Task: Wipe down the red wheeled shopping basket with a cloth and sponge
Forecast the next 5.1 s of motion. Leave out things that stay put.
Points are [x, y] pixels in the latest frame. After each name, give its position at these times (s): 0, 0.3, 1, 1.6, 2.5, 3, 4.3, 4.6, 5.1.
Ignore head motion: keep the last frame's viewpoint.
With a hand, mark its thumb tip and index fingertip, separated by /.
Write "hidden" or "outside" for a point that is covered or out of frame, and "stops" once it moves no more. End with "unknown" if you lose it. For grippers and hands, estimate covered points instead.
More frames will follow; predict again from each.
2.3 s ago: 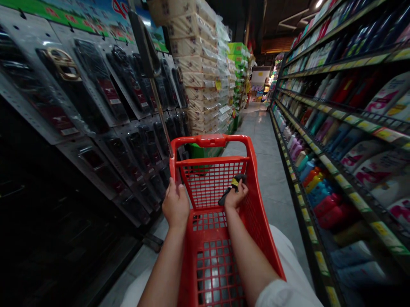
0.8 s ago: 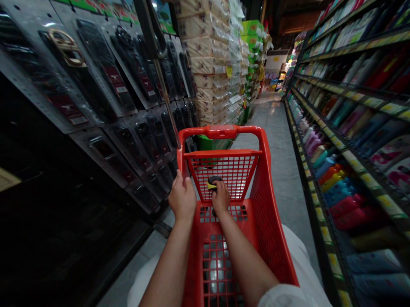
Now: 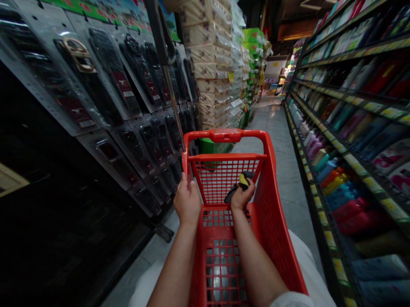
dark gray cloth with yellow sponge: [241, 183] [229, 171] [230, 171] [208, 189] [213, 205] [218, 178] [229, 203] [231, 178] [236, 198]
right hand: [245, 188]/[248, 179] [231, 173]/[233, 164] [233, 175]/[234, 165] [206, 196]/[201, 195] [211, 210]/[208, 208] [224, 183]/[217, 175] [232, 203]/[230, 196] [235, 178]/[239, 173] [241, 196]/[243, 190]

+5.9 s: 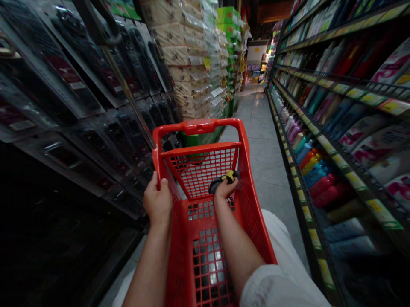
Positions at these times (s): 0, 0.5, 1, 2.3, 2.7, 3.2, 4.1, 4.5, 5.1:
dark gray cloth with yellow sponge: [225, 180] [222, 196] [224, 182] [197, 210] [194, 209] [193, 226] [198, 218] [197, 213] [209, 207]
red wheeled shopping basket: [210, 208] [211, 208] [211, 210] [211, 213] [211, 211] [210, 215] [208, 218] [207, 213] [208, 214]
right hand: [228, 181]/[235, 176] [224, 189]/[226, 188] [229, 170]/[232, 168] [197, 216]/[197, 211] [187, 209]/[183, 206] [191, 236]/[187, 228] [198, 227]/[191, 219] [197, 217]/[192, 210] [207, 210]/[206, 204]

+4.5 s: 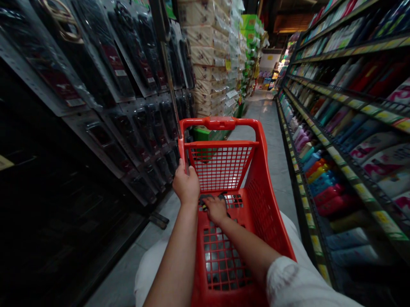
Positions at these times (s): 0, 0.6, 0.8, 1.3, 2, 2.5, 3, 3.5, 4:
dark gray cloth with yellow sponge: [208, 204] [218, 200] [208, 204] [209, 200] [232, 195] [218, 201] [242, 195] [241, 201] [213, 219]
right hand: [208, 207]/[203, 200] [217, 202]/[215, 197] [208, 208]/[204, 201] [210, 208]/[205, 200] [234, 197]/[230, 194] [220, 207]/[215, 202] [240, 196]/[240, 195] [239, 204]/[240, 199] [214, 222]/[211, 216]

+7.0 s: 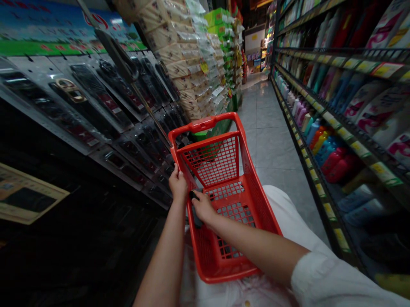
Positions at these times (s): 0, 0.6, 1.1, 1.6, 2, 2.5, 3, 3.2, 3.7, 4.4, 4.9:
dark gray cloth with yellow sponge: [196, 209] [192, 192] [203, 239] [225, 227] [207, 228] [210, 232] [209, 244] [212, 251] [226, 261] [231, 258] [246, 248]
right hand: [193, 200]/[188, 191] [191, 196]/[183, 190] [207, 249]/[190, 250] [215, 223]/[207, 220] [201, 221]/[200, 210] [203, 227]/[199, 218] [203, 238]/[197, 223] [207, 247]/[202, 245] [219, 266]/[218, 262] [226, 261]/[219, 265] [247, 252]/[240, 256]

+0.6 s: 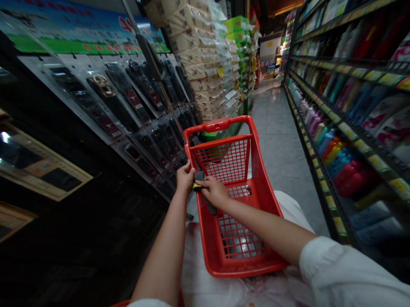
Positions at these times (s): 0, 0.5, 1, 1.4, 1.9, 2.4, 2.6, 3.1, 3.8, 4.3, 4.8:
dark gray cloth with yellow sponge: [202, 188] [211, 233] [231, 225] [213, 225] [216, 229] [215, 240] [217, 247] [231, 259] [236, 257] [250, 249] [230, 205]
right hand: [201, 192]/[194, 185] [215, 243]/[198, 242] [222, 221]/[214, 217] [208, 217]/[207, 207] [209, 224]/[206, 214] [210, 233]/[204, 219] [212, 243]/[208, 240] [224, 262]/[224, 258] [230, 260]/[223, 262] [251, 253]/[244, 257] [231, 226]/[226, 211]

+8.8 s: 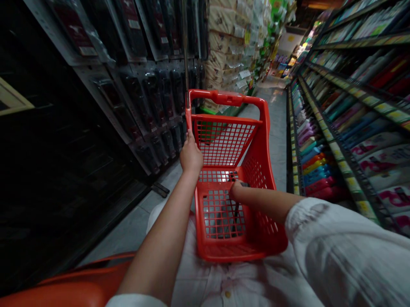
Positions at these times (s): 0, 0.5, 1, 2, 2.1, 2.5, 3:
dark gray cloth with yellow sponge: hidden hidden hidden [223, 223] [238, 221] [255, 203] [254, 203]
red wheeled shopping basket: [228, 177] [229, 177] [230, 178] [227, 169] [228, 168] [232, 170] [233, 174]
left hand: [195, 145]/[191, 129] [194, 145]/[191, 129] [196, 145]/[192, 129] [198, 135]/[195, 121] [198, 136]/[195, 121] [199, 144]/[193, 127] [199, 147]/[194, 128]

